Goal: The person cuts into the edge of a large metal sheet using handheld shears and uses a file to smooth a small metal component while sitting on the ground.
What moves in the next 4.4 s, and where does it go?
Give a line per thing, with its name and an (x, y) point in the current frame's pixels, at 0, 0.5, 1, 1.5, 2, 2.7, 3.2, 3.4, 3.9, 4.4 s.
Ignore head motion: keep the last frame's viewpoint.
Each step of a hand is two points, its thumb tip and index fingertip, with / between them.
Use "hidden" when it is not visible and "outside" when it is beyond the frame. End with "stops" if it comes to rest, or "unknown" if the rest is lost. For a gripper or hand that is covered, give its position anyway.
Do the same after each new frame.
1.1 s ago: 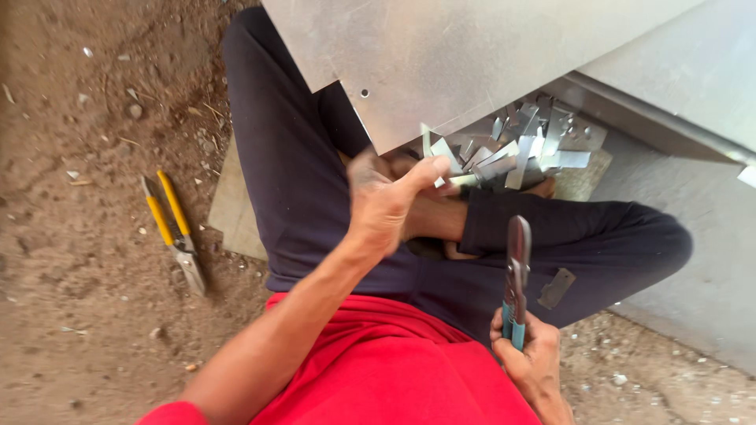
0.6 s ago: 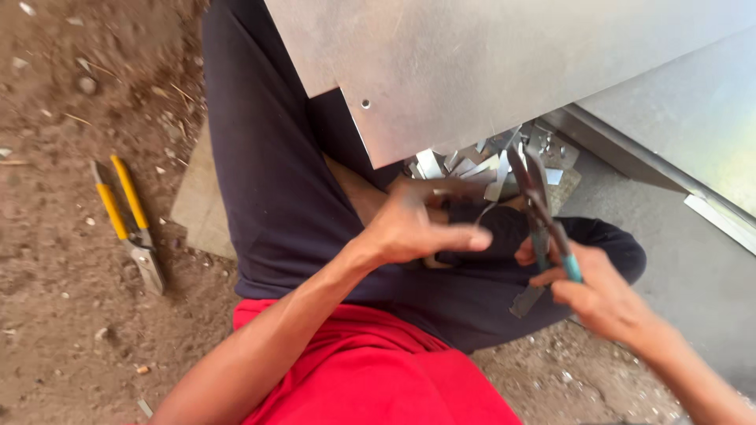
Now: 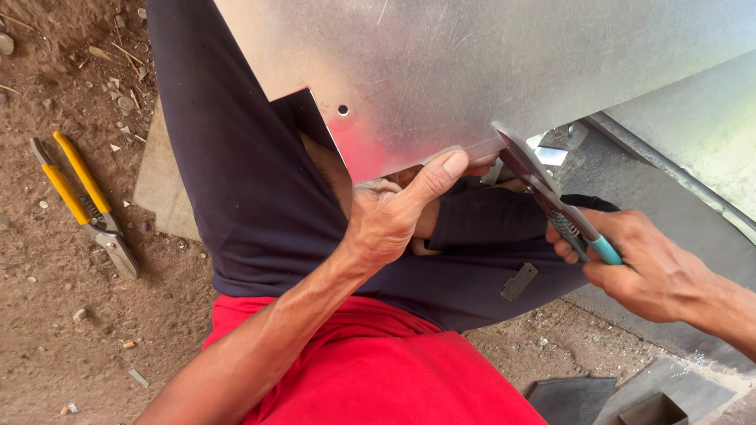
teal-handled metal shears: (555, 203) (490, 219) (530, 199) (525, 202) (462, 222) (419, 211) (445, 223) (483, 298) (464, 328) (464, 328)
large shiny metal sheet: (461, 65) (469, 55) (440, 65) (434, 69) (437, 71) (422, 56) (422, 40) (437, 38) outside outside
left hand: (456, 164)/(472, 154) (459, 162)/(462, 147) (445, 162)/(447, 147) (435, 159)/(440, 150) (446, 161)/(444, 150) (374, 150)/(377, 136) (427, 140)/(417, 132) (466, 129)/(456, 122) (491, 131)/(470, 123) (443, 140)/(441, 125)
right hand: (582, 263)/(560, 243) (470, 316)/(451, 259) (542, 262)/(535, 239) (569, 267)/(552, 246) (438, 308)/(430, 252) (434, 289)/(411, 239) (456, 289)/(446, 268) (479, 339)/(479, 333) (479, 307)/(481, 289) (453, 284)/(452, 270)

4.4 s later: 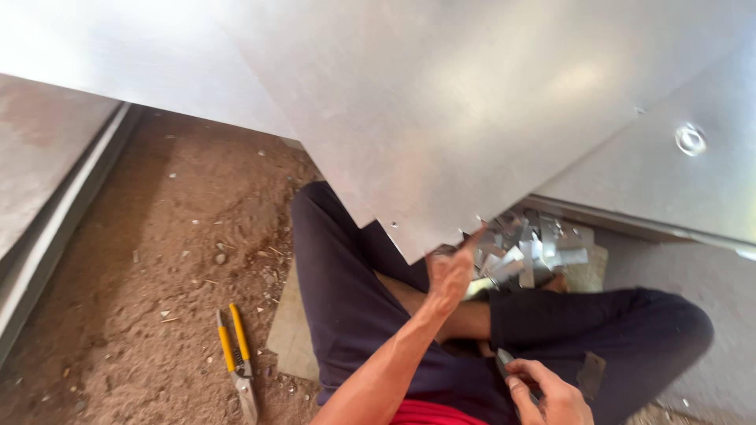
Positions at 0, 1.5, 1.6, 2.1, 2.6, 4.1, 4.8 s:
large shiny metal sheet: (455, 100) (696, 176) (716, 185) outside (574, 199) (515, 242) (520, 251)
small dark flat metal piece: (591, 375) (591, 375) (591, 375) (591, 375) (591, 375) (591, 375) (531, 424)
left hand: (482, 243)/(479, 233) (499, 74)/(484, 81) (532, 52)/(510, 72) (691, 28)/(671, 34) (462, 281)/(452, 292) (424, 370)/(407, 320) (459, 387)/(462, 297)
right hand: (513, 375)/(512, 362) (536, 277)/(535, 288) (563, 309)/(562, 317) (646, 418)/(635, 414) unknown

